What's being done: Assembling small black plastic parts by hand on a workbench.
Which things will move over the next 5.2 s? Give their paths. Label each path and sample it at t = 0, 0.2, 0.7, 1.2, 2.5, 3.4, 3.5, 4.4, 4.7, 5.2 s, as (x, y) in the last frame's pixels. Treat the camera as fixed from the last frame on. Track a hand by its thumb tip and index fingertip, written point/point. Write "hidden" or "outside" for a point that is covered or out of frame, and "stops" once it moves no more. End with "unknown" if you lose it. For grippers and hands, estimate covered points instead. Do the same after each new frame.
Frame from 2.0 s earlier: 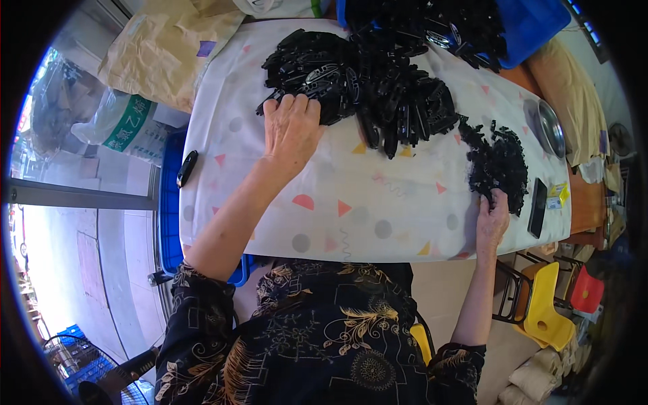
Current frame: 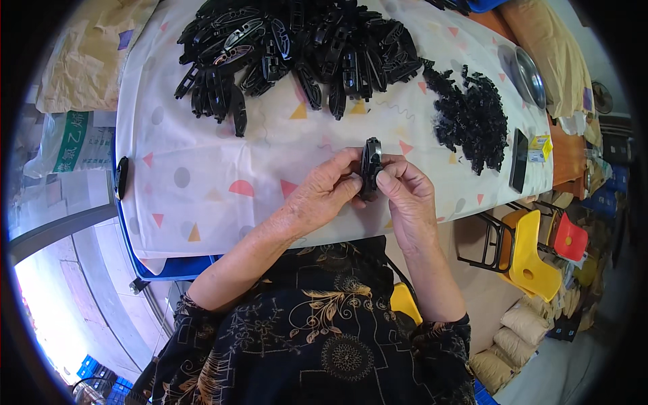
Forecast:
black plastic housing: (371, 168) (374, 172) (383, 186) (379, 209) hidden hidden hidden hidden hidden hidden
black plastic housing: hidden hidden hidden hidden (327, 162) (357, 174) (365, 177) (376, 211) (376, 206) (363, 170)
black plastic cover shell: hidden hidden hidden hidden (293, 196) (323, 218) (330, 220) (340, 235) (353, 210) (326, 209)
small black plastic insert: hidden hidden hidden hidden (383, 145) (391, 168) (393, 172) hidden hidden hidden
left hand: (360, 182)/(376, 158) (362, 187)/(377, 163) (376, 214)/(387, 162) (378, 216)/(393, 184) (326, 172)/(326, 161) (351, 170)/(353, 173) (360, 172)/(362, 176) (381, 196)/(381, 196) (380, 217)/(377, 201) (357, 193)/(357, 173)
right hand: (380, 178)/(384, 179) (383, 183)/(387, 186) (379, 202)/(382, 177) (389, 205)/(389, 192) (383, 146)/(388, 136) (397, 169)/(400, 173) (399, 174)/(401, 178) (397, 218)/(399, 212) (395, 216)/(396, 210) (381, 183)/(384, 168)

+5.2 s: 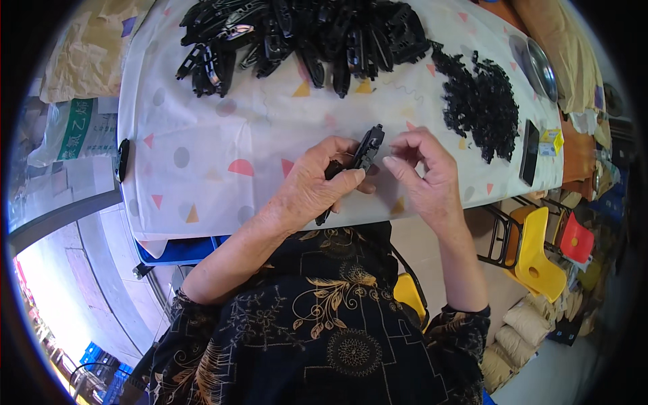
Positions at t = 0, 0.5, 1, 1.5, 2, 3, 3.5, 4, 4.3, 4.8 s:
black plastic housing: (368, 150) (337, 137) (262, 144) hidden hidden hidden hidden hidden hidden hidden
black plastic cover shell: (328, 190) (314, 171) (245, 172) hidden hidden hidden hidden hidden hidden hidden
black plastic housing: hidden hidden hidden hidden hidden (343, 142) (349, 149) (382, 159) (392, 177) hidden
left hand: (360, 174)/(361, 154) (336, 174)/(326, 122) (261, 178)/(257, 119) (159, 106)/(146, 91) (217, 82)/(206, 67) (344, 168)/(340, 119) (349, 173)/(348, 133) (375, 185)/(385, 134) (388, 187)/(401, 153) (340, 82)/(333, 63)
right hand: (386, 165)/(389, 149) (332, 155)/(329, 135) (391, 166)/(394, 139) (461, 130)/(465, 123) (431, 136)/(433, 131) (364, 159)/(359, 149) (363, 161)/(361, 135) (378, 175)/(376, 148) (399, 180)/(397, 158) (458, 124)/(460, 116)

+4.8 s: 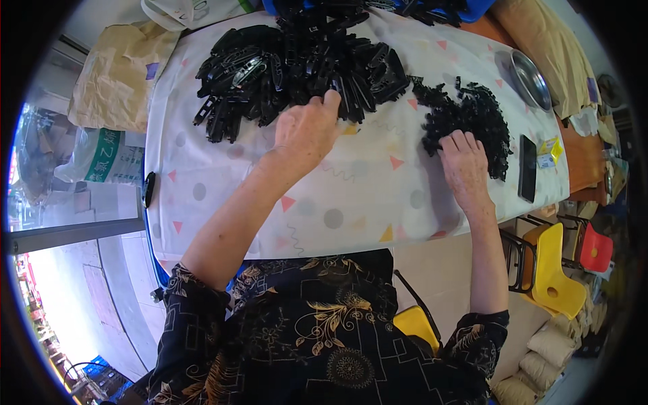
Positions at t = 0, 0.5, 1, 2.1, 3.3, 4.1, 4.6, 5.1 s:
black plastic housing: hidden (335, 164) (348, 186) (364, 224) (141, 177) hidden hidden hidden
black plastic cover shell: hidden (304, 179) (318, 207) (329, 235) hidden hidden hidden hidden
small black plastic insert: hidden (401, 173) (378, 188) hidden hidden hidden hidden hidden
black plastic housing: hidden (338, 123) (338, 123) (338, 123) (338, 123) (340, 128) (364, 179) (351, 197)
small black plastic insert: hidden hidden hidden hidden hidden (435, 172) (390, 184) hidden
left hand: (332, 126)/(325, 109) (332, 171)/(335, 157) (346, 196)/(350, 186) (362, 218)/(376, 209) (154, 186)/(144, 158) (325, 129)/(340, 121) (363, 184)/(366, 166) (345, 218)/(357, 173)
right hand: (446, 153)/(447, 145) (415, 184)/(416, 179) (386, 199)/(388, 199) (380, 216)/(376, 211) (399, 179)/(403, 164) (445, 172)/(442, 163) (397, 189)/(397, 184) (372, 211)/(369, 206)

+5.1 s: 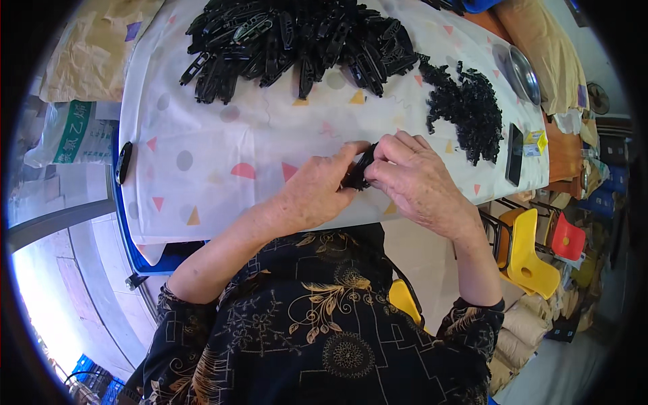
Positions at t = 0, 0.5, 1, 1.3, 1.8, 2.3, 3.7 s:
black plastic housing: (360, 167) (363, 154) (375, 155) (355, 143) hidden hidden hidden
black plastic housing: hidden hidden hidden hidden hidden (330, 129) (348, 175)
small black plastic insert: hidden hidden hidden hidden (427, 134) (390, 146) hidden
left hand: (352, 190)/(365, 143) (355, 185)/(356, 136) (370, 180)/(380, 131) (351, 159)/(364, 117) (304, 90)/(293, 66) (326, 143)/(322, 121) (352, 188)/(353, 152)
right hand: (384, 183)/(382, 178) (367, 171)/(371, 136) (377, 166)/(378, 146) (403, 156)/(411, 138) (430, 132)/(433, 121) (398, 147)/(397, 139) (382, 180)/(375, 172)

